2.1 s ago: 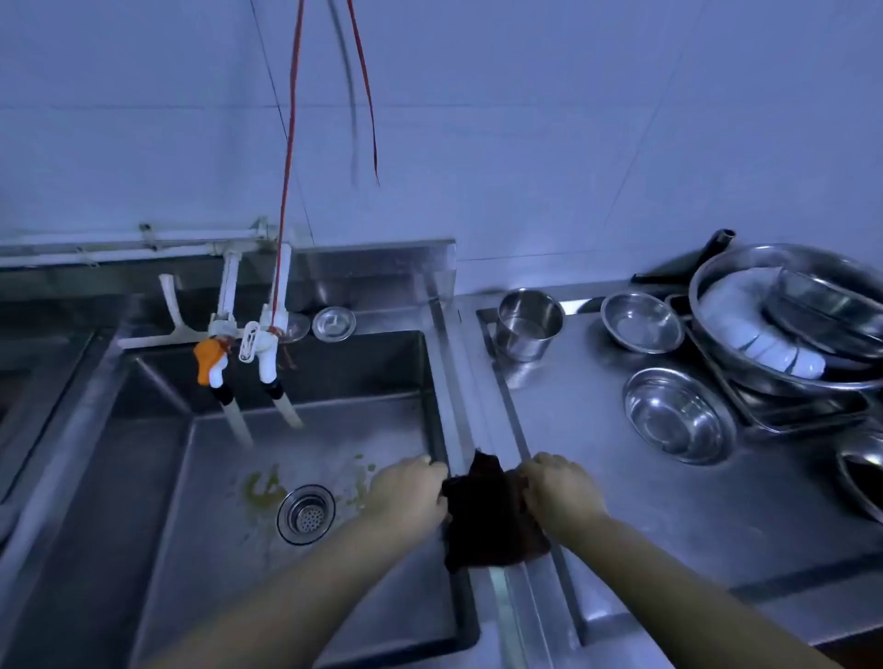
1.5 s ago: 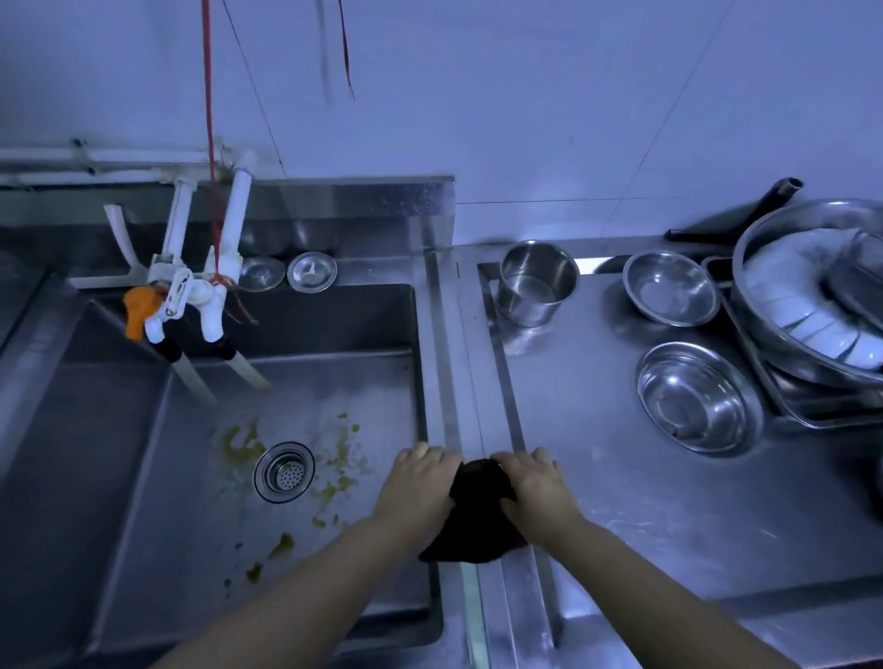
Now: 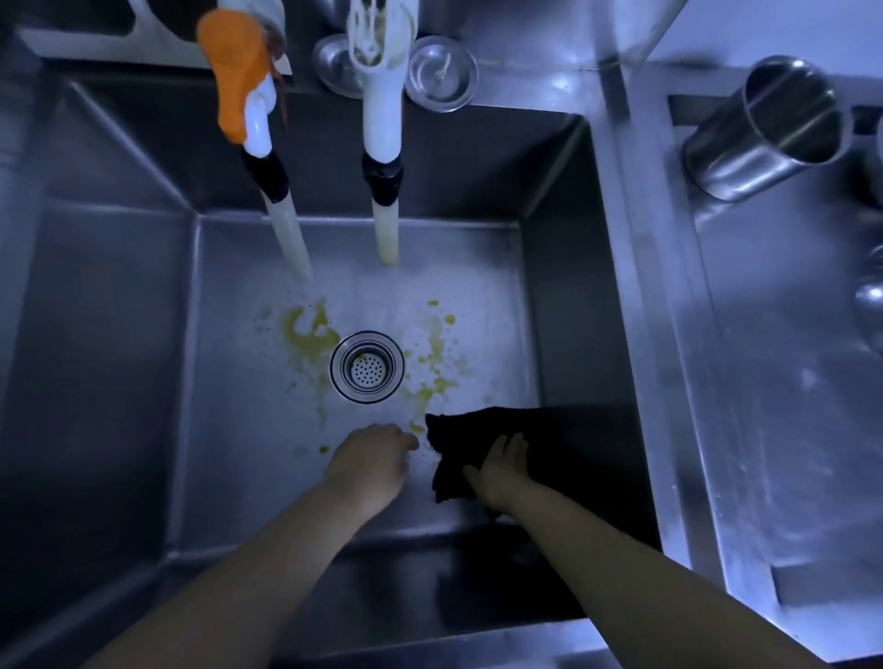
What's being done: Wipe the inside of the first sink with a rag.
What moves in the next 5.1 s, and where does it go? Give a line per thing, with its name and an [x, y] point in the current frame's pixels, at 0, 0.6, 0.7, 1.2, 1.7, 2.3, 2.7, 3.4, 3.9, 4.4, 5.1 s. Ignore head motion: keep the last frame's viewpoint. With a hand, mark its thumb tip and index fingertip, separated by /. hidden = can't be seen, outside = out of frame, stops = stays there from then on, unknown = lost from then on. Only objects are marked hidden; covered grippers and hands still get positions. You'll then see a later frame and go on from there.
dark brown rag: [480, 447] [497, 303] [494, 278] [483, 293] [471, 400] [426, 263] [422, 322] [436, 367] [362, 280] [290, 301] [409, 257]
left hand: [396, 447]/[414, 432] [390, 413]/[395, 363] [393, 412]/[394, 363] [395, 399]/[394, 361] [322, 417]/[285, 367] [271, 430]/[262, 374] [270, 428]/[260, 373] [269, 431]/[260, 376] [267, 433]/[257, 374] stops
right hand: [466, 461]/[506, 431] [472, 306]/[505, 273] [470, 285]/[500, 250] [451, 317]/[462, 274] [429, 406]/[465, 364] [400, 288]/[402, 244] [403, 360]/[387, 313] [400, 393]/[407, 342] [329, 303]/[340, 258] [272, 332]/[256, 289] [374, 255]/[409, 228]

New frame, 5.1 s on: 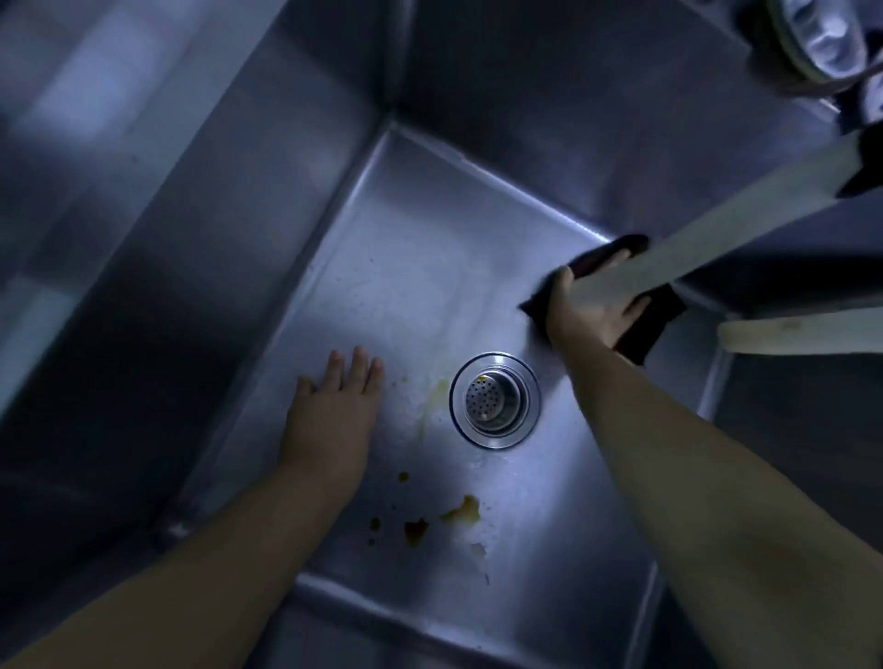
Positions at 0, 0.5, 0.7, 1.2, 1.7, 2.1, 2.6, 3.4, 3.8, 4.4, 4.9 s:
dark brown rag: [607, 299] [413, 176] [397, 214] [494, 268] [358, 424] [419, 380] [351, 337] [419, 471] [405, 352] [420, 539] [452, 457]
left hand: [356, 423]/[375, 346] [366, 427]/[373, 345] [362, 429]/[375, 346] [309, 498]/[333, 404] [281, 509]/[281, 459] [247, 533]/[249, 486] [110, 608]/[145, 538] [149, 654]/[114, 625] [139, 654]/[90, 636] [165, 633]/[123, 605] [159, 642]/[113, 626]
right hand: [569, 276]/[623, 265] [360, 190]/[391, 137] [349, 243]/[362, 181] [439, 291]/[460, 229] [327, 490]/[300, 424] [389, 420]/[372, 355] [301, 375]/[299, 304] [393, 530]/[365, 466] [349, 389]/[354, 323] [405, 613]/[369, 557] [419, 497]/[406, 433]

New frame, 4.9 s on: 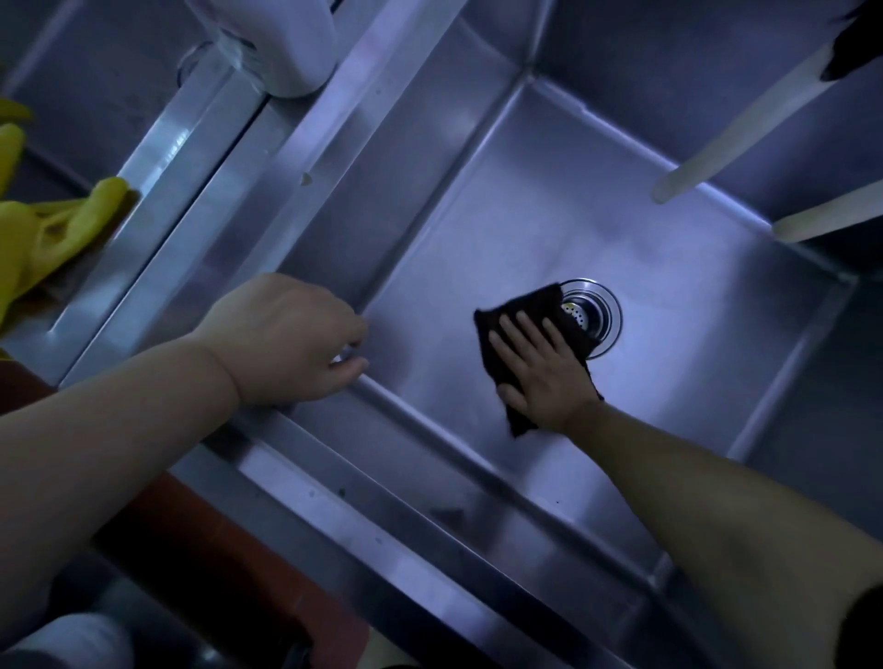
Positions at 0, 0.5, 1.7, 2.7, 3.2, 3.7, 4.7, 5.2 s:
dark brown rag: [534, 350] [586, 375] [584, 340] [590, 387] [520, 352] [611, 254] [559, 166] [507, 190]
left hand: [362, 356]/[339, 346] [360, 383]/[341, 356] [509, 333]/[564, 301] [510, 330]/[566, 283] [449, 273]/[464, 224] [436, 302]/[460, 257] [436, 315]/[455, 255] [434, 311]/[453, 260]
right hand: [503, 376]/[500, 327] [552, 377]/[585, 338] [557, 326]/[557, 325] [556, 387]/[585, 354] [478, 366]/[491, 315] [571, 255]/[601, 217] [509, 163]/[545, 126] [462, 210]/[473, 163]

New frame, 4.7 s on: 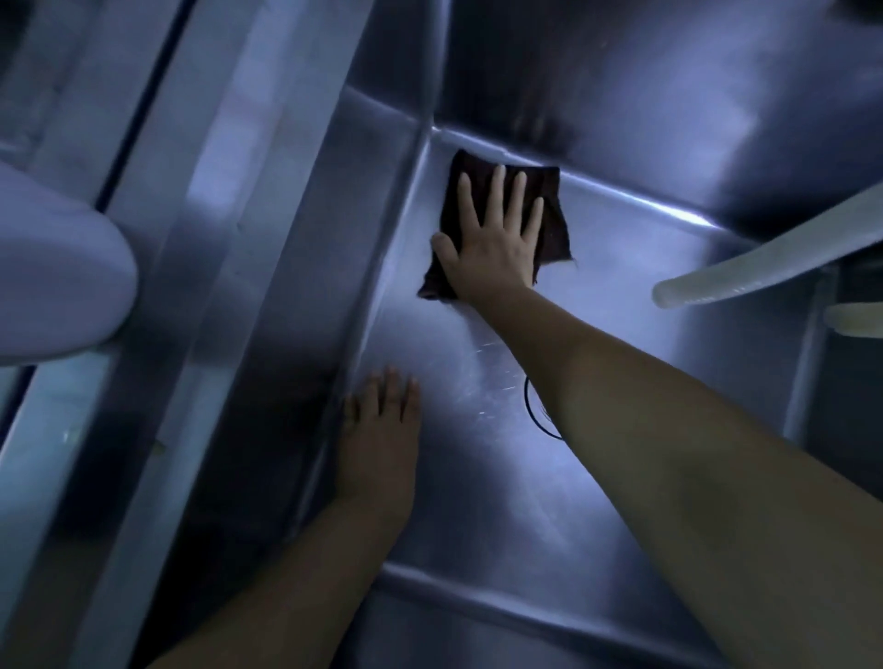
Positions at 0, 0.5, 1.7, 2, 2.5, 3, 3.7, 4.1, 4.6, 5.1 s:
dark brown rag: [499, 223] [448, 269] [570, 571] [563, 568] [599, 569] [709, 543] [757, 310] [647, 478] [668, 413] [576, 337]
left hand: [406, 442]/[409, 365] [403, 445]/[407, 372] [558, 602]/[581, 591] [542, 590]/[599, 592] [600, 643]/[623, 626] [735, 610]/[773, 585] [805, 356]/[819, 303] [653, 543]/[690, 491] [677, 456]/[705, 406] [601, 370]/[609, 310]
right hand: [441, 234]/[470, 181] [401, 307]/[398, 246] [852, 586]/[801, 518] outside outside outside outside outside outside outside

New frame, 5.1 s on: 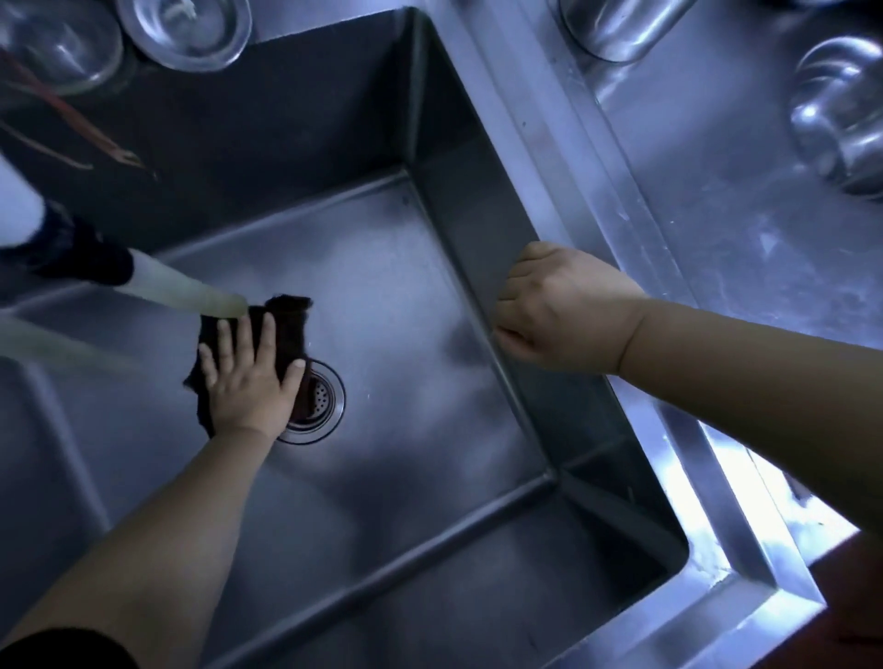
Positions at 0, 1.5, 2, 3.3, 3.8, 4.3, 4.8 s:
dark brown rag: [251, 364] [201, 442] [311, 537] [368, 393] [210, 332] [60, 337] [201, 277]
left hand: [296, 368]/[262, 324] [243, 446]/[213, 399] [342, 586]/[360, 524] [196, 551]/[181, 496] [154, 535]/[123, 491] [158, 537]/[123, 495] [213, 537]/[191, 476]
right hand: [506, 319]/[536, 328] [417, 433]/[426, 431] [448, 415]/[449, 406] [353, 445]/[359, 394] [197, 392]/[178, 341] [50, 399]/[22, 351] [198, 323]/[183, 273]

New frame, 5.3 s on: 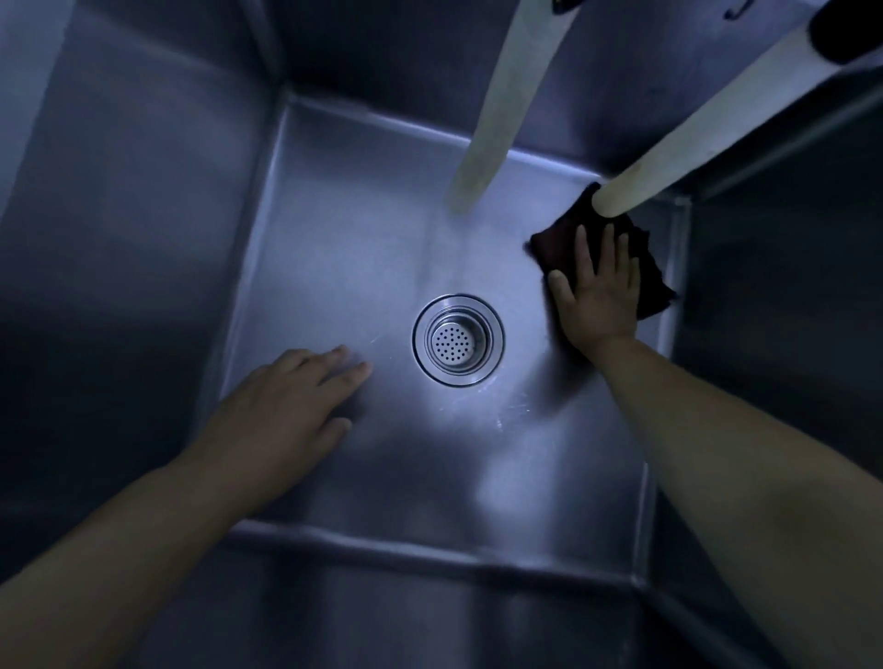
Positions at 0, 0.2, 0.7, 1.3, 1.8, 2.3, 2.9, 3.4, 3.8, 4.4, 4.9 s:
dark brown rag: [603, 258] [597, 303] [399, 225] [360, 440] [511, 410] [574, 281] [589, 348] [627, 279] [544, 440] [355, 311] [277, 375]
left hand: [349, 420]/[370, 355] [343, 407]/[360, 347] [283, 370]/[278, 312] [260, 374]/[253, 330] [319, 424]/[342, 357] [331, 478]/[380, 401] [343, 501]/[402, 427] [330, 481]/[382, 409] [245, 447]/[296, 384] [63, 500]/[126, 443] [74, 480]/[118, 476]
right hand: [556, 276]/[585, 236] [554, 306]/[580, 273] [364, 262]/[361, 215] [351, 500]/[320, 454] [486, 449]/[477, 396] [540, 311]/[551, 265] [549, 381]/[556, 326] [586, 307]/[610, 258] [518, 496]/[506, 440] [327, 368]/[319, 304] [233, 460]/[205, 400]

